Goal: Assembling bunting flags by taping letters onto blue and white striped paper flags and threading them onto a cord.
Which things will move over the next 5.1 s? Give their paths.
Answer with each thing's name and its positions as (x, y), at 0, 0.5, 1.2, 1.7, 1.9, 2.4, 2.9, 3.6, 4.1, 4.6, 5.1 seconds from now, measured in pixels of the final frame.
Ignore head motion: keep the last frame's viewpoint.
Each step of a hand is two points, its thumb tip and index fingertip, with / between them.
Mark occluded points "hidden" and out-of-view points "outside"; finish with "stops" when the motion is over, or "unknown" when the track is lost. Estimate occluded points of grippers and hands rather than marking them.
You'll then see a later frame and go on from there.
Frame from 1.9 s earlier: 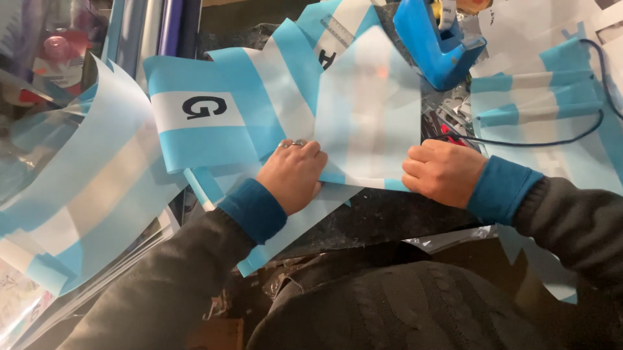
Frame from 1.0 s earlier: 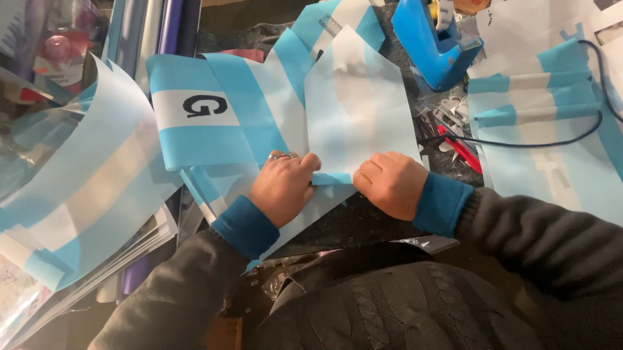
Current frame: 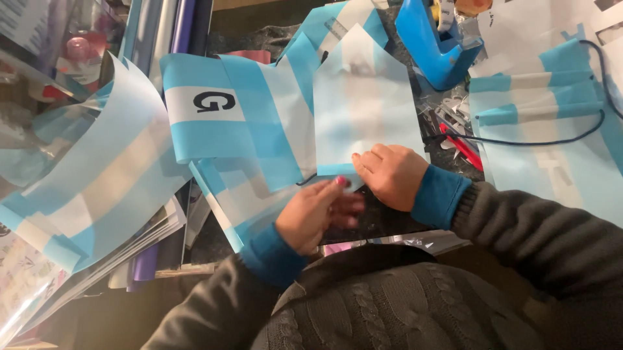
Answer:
blue and white striped pointed flag: (365, 107) (370, 105) (369, 86) (367, 79) (373, 83) (381, 89) (386, 96) (374, 104) (372, 97) (380, 96) (386, 94)
dark blue cord: (477, 139) (485, 137) (481, 128) (482, 118) (481, 120) (484, 123) (487, 136) (474, 132) (470, 126) (476, 128) (479, 141)
blue and white striped swallowtail flag: (277, 117) (277, 117) (284, 104) (241, 140) (231, 145) (240, 147) stops
left hand: (340, 180)/(353, 188) (316, 161)/(324, 168) (245, 167)/(267, 152) (159, 185)/(180, 167) (138, 187)/(156, 171) (224, 210)/(219, 196) (361, 158)/(381, 156) (346, 167)/(356, 174) (354, 175)/(376, 170) (359, 171)/(378, 173) (356, 166)/(365, 170)
right hand: (371, 179)/(355, 156) (365, 168)/(348, 151) (387, 149)/(368, 131) (393, 136)/(388, 118) (397, 138)/(391, 123) (417, 144)/(408, 125) (413, 150)/(406, 139) (402, 174)/(392, 163) (397, 168)/(391, 153) (400, 165)/(398, 157) (401, 166)/(393, 152)

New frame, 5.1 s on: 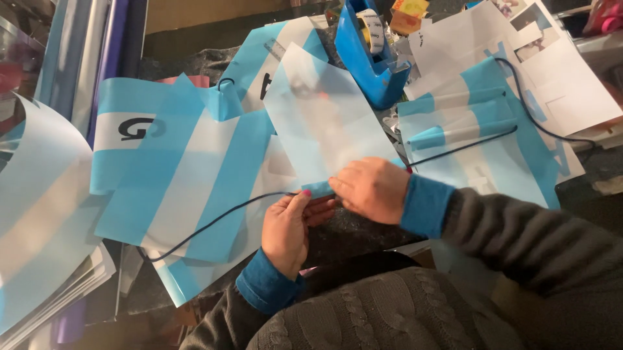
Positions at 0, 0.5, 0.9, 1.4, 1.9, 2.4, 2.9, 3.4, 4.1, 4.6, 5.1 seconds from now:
blue and white striped pointed flag: (326, 121) (328, 124) (326, 120) (325, 121) (323, 123) (322, 126) (316, 127) (314, 128) (305, 121) (298, 118) (296, 118)
dark blue cord: (415, 163) (414, 162) (410, 161) (409, 161) (409, 165) (408, 169) (399, 176) (394, 180) (250, 203) (226, 194) (223, 189)
piece of clear tape: hidden hidden (395, 59) (401, 63) (404, 75) (403, 90) (403, 92) (403, 91) (324, 164) (290, 177) (286, 174)
left hand: (304, 192)/(314, 195) (302, 192)/(311, 199) (303, 189)/(314, 195) (303, 190)/(310, 196) (301, 190)/(310, 195) (300, 190)/(308, 196) (299, 192)/(309, 196) (298, 192)/(308, 198) (295, 193)/(307, 189) (285, 194)/(294, 192) (295, 195)/(290, 186)
right hand: (345, 192)/(335, 179) (394, 44)/(391, 54) (401, 45)/(396, 52) (413, 51)/(408, 55) (419, 72)/(417, 78) (421, 92)/(411, 94) (409, 93)/(407, 96) (410, 91)/(404, 94) (331, 163)/(329, 163) (295, 177)/(295, 177) (294, 172)/(289, 168)

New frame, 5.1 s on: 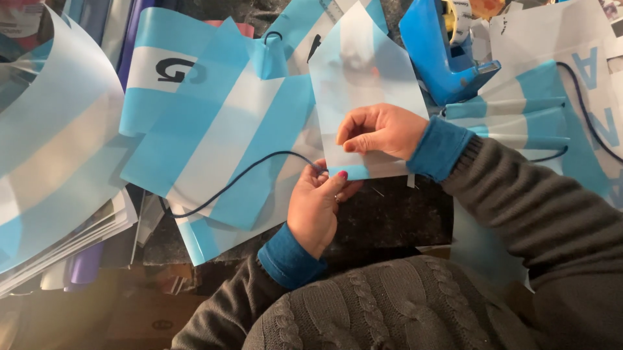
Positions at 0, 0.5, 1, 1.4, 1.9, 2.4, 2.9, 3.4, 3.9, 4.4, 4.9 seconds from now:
blue and white striped pointed flag: (366, 89) (369, 96) (359, 91) (346, 91) stops
dark blue cord: (297, 155) (270, 193) stops
piece of clear tape: (339, 148) (374, 151) (341, 160) (329, 159) (325, 168) (324, 167) (323, 168) (324, 168) (324, 169) (319, 172) (318, 173)
left hand: (341, 171)/(336, 161) (333, 208)/(326, 202) (366, 230)/(357, 182) (356, 234)/(347, 182) (353, 236)/(337, 184) (353, 229)/(331, 180) (355, 220)/(337, 183) (363, 227)/(350, 191) (360, 227)/(344, 182) stops
right hand: (349, 147)/(342, 143) (392, 149)/(379, 146) (355, 159)/(348, 159) (339, 156)/(337, 157) (335, 167)/(333, 168) (334, 166)/(331, 166) (332, 165)/(330, 166) (331, 165)/(331, 166) (334, 165)/(330, 165) (329, 169)/(324, 168) (328, 170)/(323, 167)

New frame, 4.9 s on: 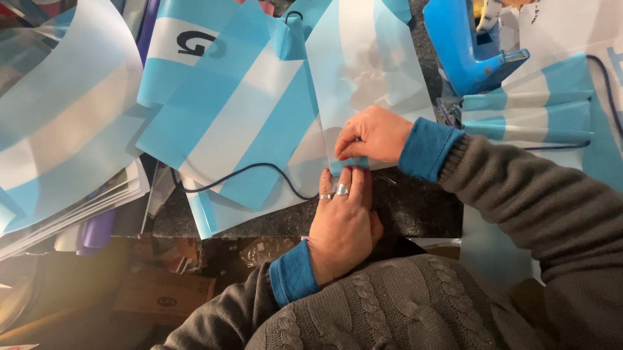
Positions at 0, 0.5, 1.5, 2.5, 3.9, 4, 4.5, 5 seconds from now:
blue and white striped pointed flag: (366, 78) (365, 79) (370, 81) (393, 82) (389, 80) (390, 80) (385, 84) (384, 80)
dark blue cord: (284, 176) (284, 176) (284, 176) (336, 168) (335, 157) stops
left hand: (375, 219)/(359, 169) (374, 219)/(358, 171) (371, 219)/(360, 175) (327, 197)/(330, 190) (333, 144)/(337, 152) (331, 147)/(336, 152) (334, 146)/(336, 157) (328, 137)/(338, 150)
right hand: (345, 157)/(340, 154) (342, 162)/(338, 135) (369, 167)/(374, 145) (395, 153)/(391, 144) (382, 153)/(361, 128) (382, 153)/(362, 128) (380, 152)/(363, 127) (381, 159)/(362, 130)

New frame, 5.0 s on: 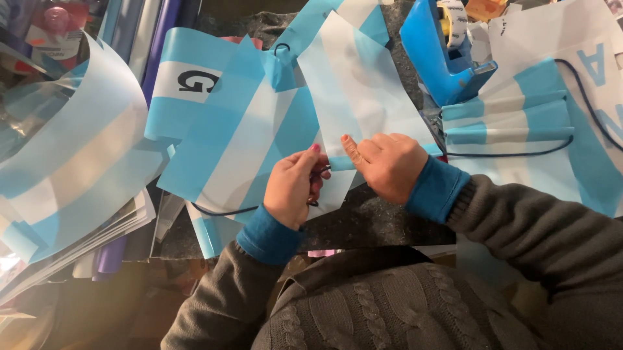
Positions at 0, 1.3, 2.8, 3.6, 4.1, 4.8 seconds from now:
blue and white striped pointed flag: (358, 91) (346, 88) (351, 96) (363, 98) (371, 112) (408, 129)
dark blue cord: (323, 170) (281, 190) (281, 190) (274, 200) (348, 171) (286, 226)
left hand: (314, 148)/(325, 159) (354, 206)/(337, 169) (369, 214)/(333, 161) (332, 187)/(333, 182) (353, 186)/(352, 174) (378, 223)/(390, 210)
right hand: (365, 164)/(344, 138) (326, 159)/(332, 163) (358, 192)/(353, 153) (394, 180)/(389, 168) (412, 164)/(411, 144) (497, 142)/(489, 129)

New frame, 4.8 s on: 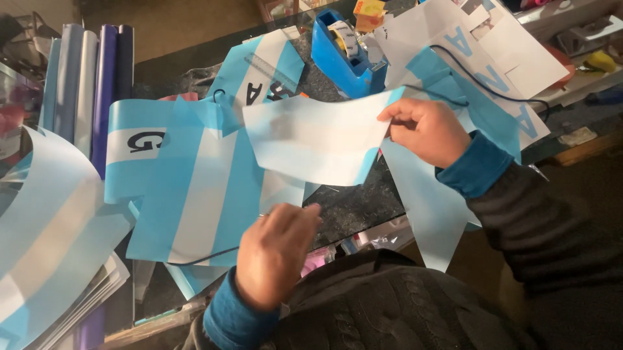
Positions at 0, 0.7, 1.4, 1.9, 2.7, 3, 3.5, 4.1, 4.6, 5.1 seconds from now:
blue and white striped pointed flag: (321, 136) (323, 137) (364, 148) (387, 185) (455, 181) (469, 171) (460, 177) (470, 176) (460, 169) (463, 149)
dark blue cord: (229, 251) (212, 254) (303, 142) (456, 94) (318, 156) (324, 150) (303, 155) (274, 156) (274, 156) (269, 161)
bunch of threaded striped flags: (433, 185) (433, 185) (433, 185) (433, 185) (433, 185) (433, 185) (433, 185) (433, 185) (450, 141) (460, 132)
left hand: (306, 221)/(312, 206) (325, 225)/(328, 201) (336, 165)/(336, 165) (354, 219)/(347, 207) (256, 157)/(274, 167) (251, 157)/(267, 169) (236, 154)/(250, 165) (404, 147)/(387, 135) (407, 121)/(403, 117) (420, 86)/(418, 84)
right hand: (392, 127)/(383, 119) (409, 125)/(405, 122) (446, 69)/(440, 62) (440, 128)/(429, 139) (484, 137)/(481, 144) (505, 129)/(502, 135) (481, 141)/(492, 138) (500, 141)/(505, 137) (487, 140)/(494, 139) (496, 135)/(513, 125)

